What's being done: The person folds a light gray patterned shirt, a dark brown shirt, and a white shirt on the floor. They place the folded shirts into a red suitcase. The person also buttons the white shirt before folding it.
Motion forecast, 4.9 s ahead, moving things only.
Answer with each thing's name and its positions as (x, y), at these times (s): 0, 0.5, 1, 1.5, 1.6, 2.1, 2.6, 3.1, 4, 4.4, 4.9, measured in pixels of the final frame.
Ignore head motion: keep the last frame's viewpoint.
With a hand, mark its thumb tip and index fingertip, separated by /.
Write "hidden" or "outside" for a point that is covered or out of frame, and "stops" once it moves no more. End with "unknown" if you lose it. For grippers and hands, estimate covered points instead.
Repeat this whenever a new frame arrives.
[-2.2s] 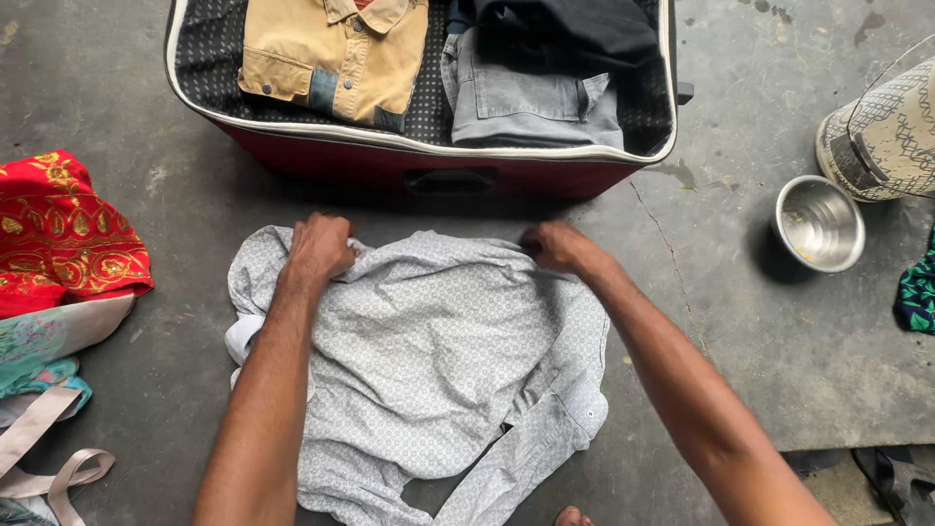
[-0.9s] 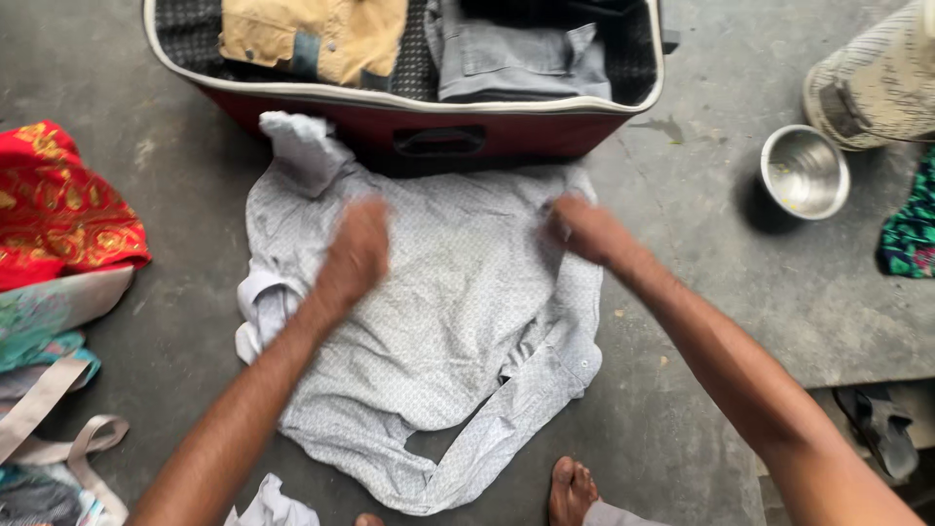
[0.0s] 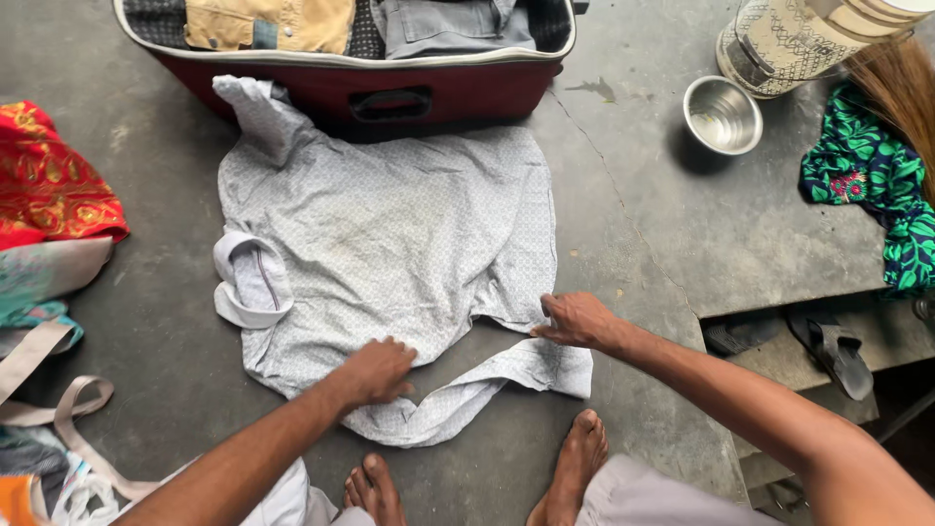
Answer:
light gray patterned shirt: (394, 256) (405, 266) (409, 288) (401, 293) (402, 293) (396, 261) (394, 228) (398, 240) (377, 239) (352, 250) (343, 254)
left hand: (410, 395)/(408, 363) (346, 420)/(363, 398) (352, 417)/(359, 405) (199, 369)/(179, 360) (203, 351)/(187, 342) (255, 178)/(238, 167) (225, 150)/(210, 139) (366, 223)/(351, 190) (512, 308)/(504, 257) (401, 244)/(397, 251) (399, 227)/(372, 207)
right hand: (537, 334)/(556, 316) (592, 318)/(582, 311) (560, 333)/(546, 311) (591, 338)/(572, 321) (593, 323)/(572, 311) (506, 150)/(500, 122) (522, 104)/(525, 91) (475, 218)/(480, 180) (530, 276)/(520, 259) (545, 227)/(556, 214) (501, 167)/(503, 157)

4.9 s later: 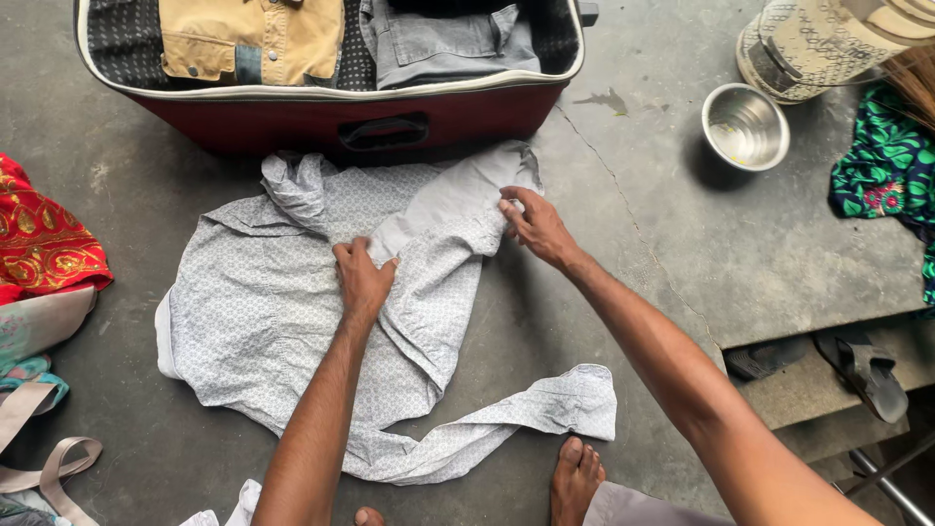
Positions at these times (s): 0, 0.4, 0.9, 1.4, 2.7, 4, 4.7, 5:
light gray patterned shirt: (336, 300) (331, 299) (347, 300) (409, 281) (408, 288) (418, 302) (413, 270) (413, 263)
left hand: (395, 267)/(366, 244) (384, 251)/(373, 254) (518, 307)/(521, 299) (614, 364)/(611, 343) (427, 319)/(434, 280) (435, 457)/(456, 442) (327, 277)/(289, 265) (319, 356)/(297, 347)
right hand: (503, 208)/(504, 196) (505, 212)/(502, 207) (521, 175)/(503, 166) (603, 212)/(600, 204) (464, 289)/(460, 247) (611, 374)/(609, 371) (595, 271)/(611, 247) (616, 302)/(630, 267)

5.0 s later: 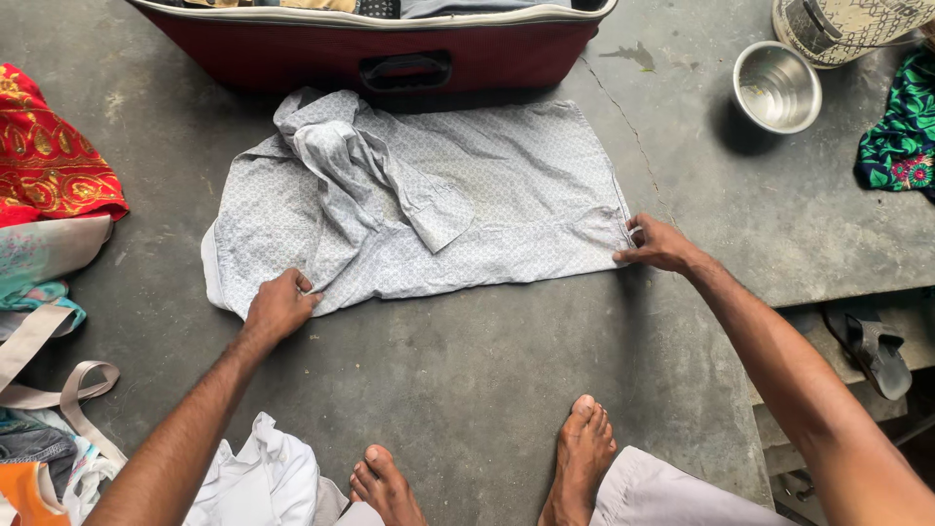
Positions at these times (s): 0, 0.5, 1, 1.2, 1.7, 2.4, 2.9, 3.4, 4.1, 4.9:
light gray patterned shirt: (416, 212) (415, 218) (414, 219) (423, 224) (415, 236) (401, 229) (408, 226) (411, 221) stops
left hand: (323, 297)/(302, 290) (289, 278)/(284, 288) (273, 282)/(261, 295) (285, 296)/(269, 309) (341, 201)/(306, 191) (357, 266)/(329, 236) (304, 269)/(309, 258) (363, 279)/(366, 275) (351, 326)/(362, 293) (383, 261)/(382, 242)
right hand: (615, 258)/(631, 227) (623, 253)/(632, 246) (627, 255)/(643, 260) (635, 263)/(646, 265) (477, 240)/(490, 212) outside (662, 108)/(665, 111) (626, 181)/(639, 185) (604, 254)/(614, 233) (590, 263)/(594, 219)

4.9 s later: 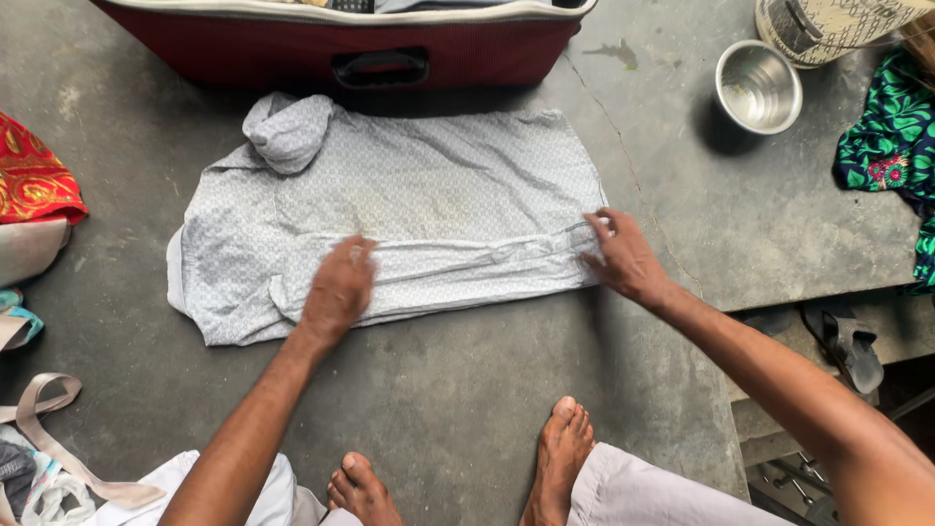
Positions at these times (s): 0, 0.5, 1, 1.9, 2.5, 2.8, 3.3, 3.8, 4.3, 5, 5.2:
light gray patterned shirt: (394, 222) (395, 227) (400, 210) (398, 210) (416, 251) (410, 255) (413, 261) (384, 273) (408, 259) stops
left hand: (374, 266)/(372, 247) (407, 289)/(394, 274) (297, 150)/(272, 108) (188, 91)/(196, 90) (298, 291)/(300, 257) (312, 230)/(290, 203) (308, 175)/(303, 164) (399, 204)/(400, 187) (354, 278)/(350, 252) (315, 238)/(310, 237) (311, 231)/(309, 235)
right hand: (580, 264)/(584, 221) (517, 263)/(513, 222) (534, 132)/(534, 100) (569, 115)/(563, 107) (606, 209)/(574, 192) (564, 211)/(564, 196) (428, 188)/(419, 129) (469, 183)/(412, 174) (568, 194)/(531, 186) (507, 267)/(507, 238) (493, 277)/(491, 253)

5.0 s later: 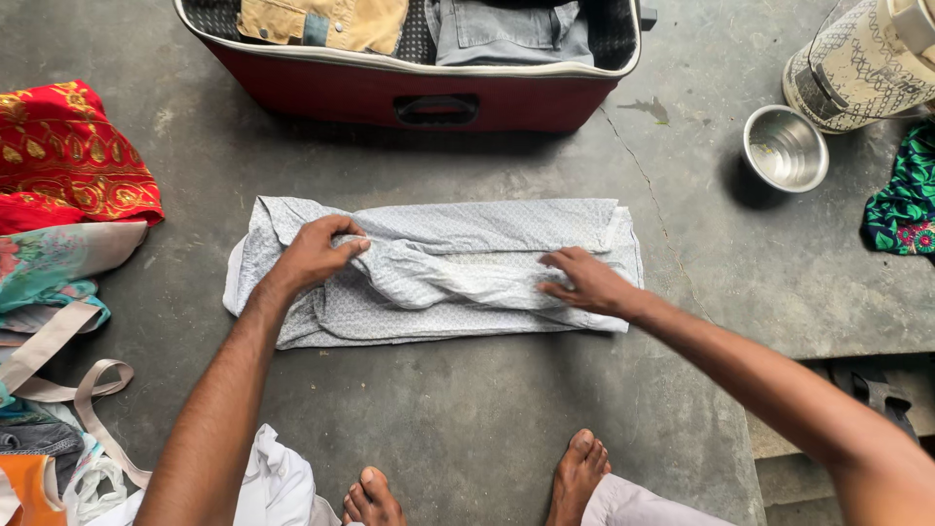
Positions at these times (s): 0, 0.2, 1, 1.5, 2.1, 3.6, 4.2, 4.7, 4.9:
light gray patterned shirt: (438, 272) (444, 270) (447, 267) (439, 265) (439, 260) (441, 263) (441, 263) (432, 254) (427, 251)
left hand: (367, 244)/(361, 242) (365, 237)/(361, 241) (362, 232)/(360, 235) (355, 216)/(348, 222) (348, 200)/(334, 206) (450, 247)/(434, 214) (460, 238)/(442, 197) (509, 257)/(504, 217) (508, 260)/(504, 219)
right hand: (542, 291)/(543, 263) (527, 299)/(526, 276) (462, 268)/(456, 254) (519, 278)/(524, 266) (606, 215)/(616, 209) (503, 256)/(516, 216) (614, 216)/(656, 197) (606, 231)/(633, 226) (606, 221)/(621, 211)

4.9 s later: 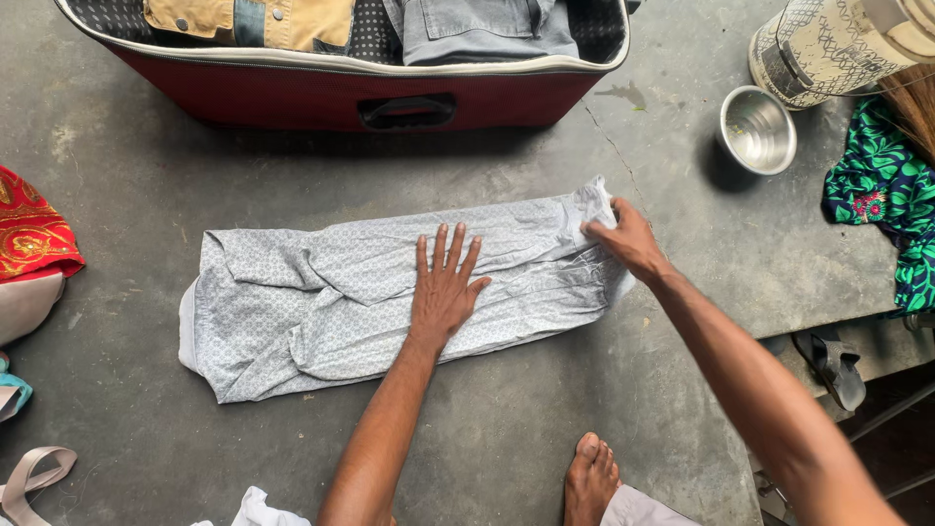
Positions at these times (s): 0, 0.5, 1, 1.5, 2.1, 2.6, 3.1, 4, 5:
light gray patterned shirt: (405, 292) (360, 323) (365, 334) (351, 341) (275, 371) (255, 345) (299, 305) (356, 318) (234, 123)
left hand: (490, 281)/(480, 237) (397, 249)/(427, 231) (416, 280)/(377, 246) (436, 310)/(419, 279) (338, 335)/(303, 271) (223, 332)/(181, 299) (273, 298)/(265, 277) (258, 315)/(273, 315) (151, 173)/(136, 109)
right hand: (586, 227)/(598, 212) (455, 269)/(461, 232) (485, 244)/(514, 209) (467, 276)/(481, 230) (308, 301)/(315, 244) (293, 297)/(290, 249) (358, 307)/(379, 276) (411, 372)/(373, 340) (358, 158)/(366, 66)

